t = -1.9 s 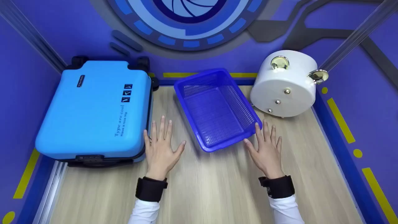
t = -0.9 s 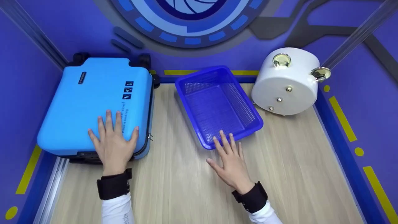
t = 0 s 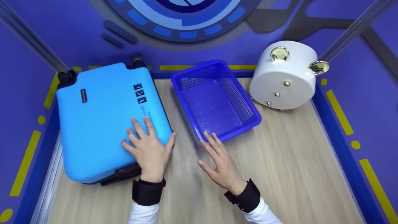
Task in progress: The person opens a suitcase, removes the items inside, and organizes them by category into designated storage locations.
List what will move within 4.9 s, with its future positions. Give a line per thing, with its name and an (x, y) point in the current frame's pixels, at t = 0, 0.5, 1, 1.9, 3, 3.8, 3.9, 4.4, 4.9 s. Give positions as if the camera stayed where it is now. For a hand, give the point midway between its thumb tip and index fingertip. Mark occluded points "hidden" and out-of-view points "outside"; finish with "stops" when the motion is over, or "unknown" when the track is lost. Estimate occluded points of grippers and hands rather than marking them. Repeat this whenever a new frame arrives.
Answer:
light blue hard-shell suitcase: (114, 121) (113, 122) (113, 122) (119, 122) (127, 118) (116, 119) stops
left hand: (162, 128) (140, 145) (135, 147) (150, 142) (140, 153) (143, 147) (143, 151) (134, 166) (143, 163)
right hand: (203, 153) (182, 145) (177, 136) (187, 150) (177, 159) (177, 142) (177, 143) (177, 145) (176, 151)

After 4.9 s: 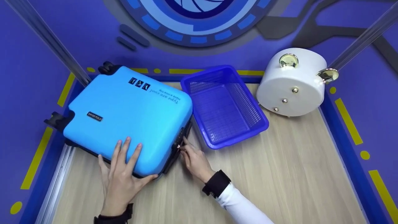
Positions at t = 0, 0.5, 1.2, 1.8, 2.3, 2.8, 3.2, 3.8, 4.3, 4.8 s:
light blue hard-shell suitcase: (129, 120) (135, 115) (137, 115) (137, 114) stops
left hand: (152, 163) (170, 153) (166, 148) (167, 148) (173, 140) (174, 142) (167, 163) (182, 163) (177, 164) (164, 166)
right hand: (184, 153) (188, 159) (190, 162) (184, 171) (182, 168) (183, 166) (189, 142) (176, 141) stops

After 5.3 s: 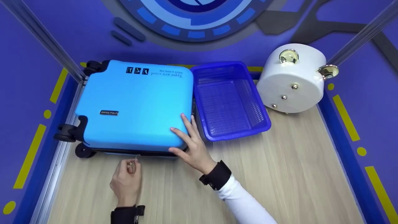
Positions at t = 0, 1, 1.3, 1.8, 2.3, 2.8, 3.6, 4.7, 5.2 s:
left hand: (138, 164) (155, 164) (158, 160) (151, 162) (124, 167) (108, 168) (101, 165) (139, 180) (136, 179)
right hand: (173, 141) (182, 129) (181, 128) (170, 132) (170, 132) (170, 132) (171, 131) (176, 115) (148, 143)

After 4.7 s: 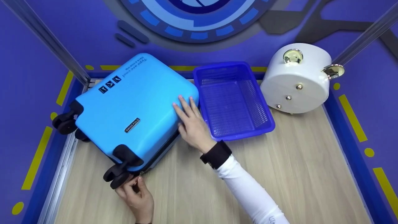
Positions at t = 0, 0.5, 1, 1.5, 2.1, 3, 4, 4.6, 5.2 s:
light blue hard-shell suitcase: (136, 112) (135, 112) (136, 112) (136, 111) (136, 110) (139, 106) (140, 103) stops
left hand: (143, 180) (140, 179) (125, 176) (123, 168) (122, 168) (148, 169) (156, 163) (163, 156) (140, 156)
right hand: (179, 116) (152, 143) (154, 143) (155, 140) (157, 137) (157, 138) (162, 151) (175, 144) (176, 144)

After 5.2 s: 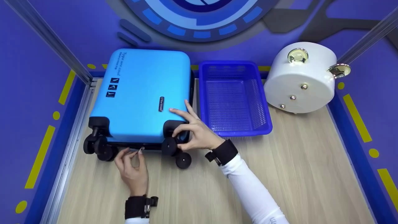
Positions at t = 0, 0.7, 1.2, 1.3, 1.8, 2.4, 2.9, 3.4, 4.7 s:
left hand: (143, 155) (129, 156) (124, 154) (124, 154) (119, 153) (122, 158) (116, 154) (109, 152) (98, 130)
right hand: (178, 144) (178, 144) (169, 139) (166, 139) (169, 137) (175, 136) stops

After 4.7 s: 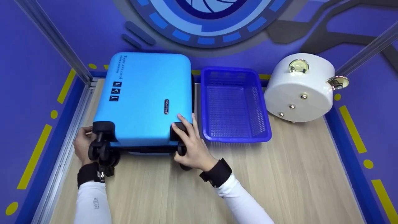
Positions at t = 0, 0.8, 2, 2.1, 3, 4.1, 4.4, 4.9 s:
light blue hard-shell suitcase: (147, 103) (147, 103) (147, 102) (147, 103) (143, 100) (134, 96) (127, 97) (107, 95)
left hand: (98, 131) (88, 157) (159, 152) (155, 152) (141, 143) (111, 139) (91, 138) (71, 144)
right hand: (178, 140) (178, 140) (187, 148) (186, 149) (184, 147) (184, 153) stops

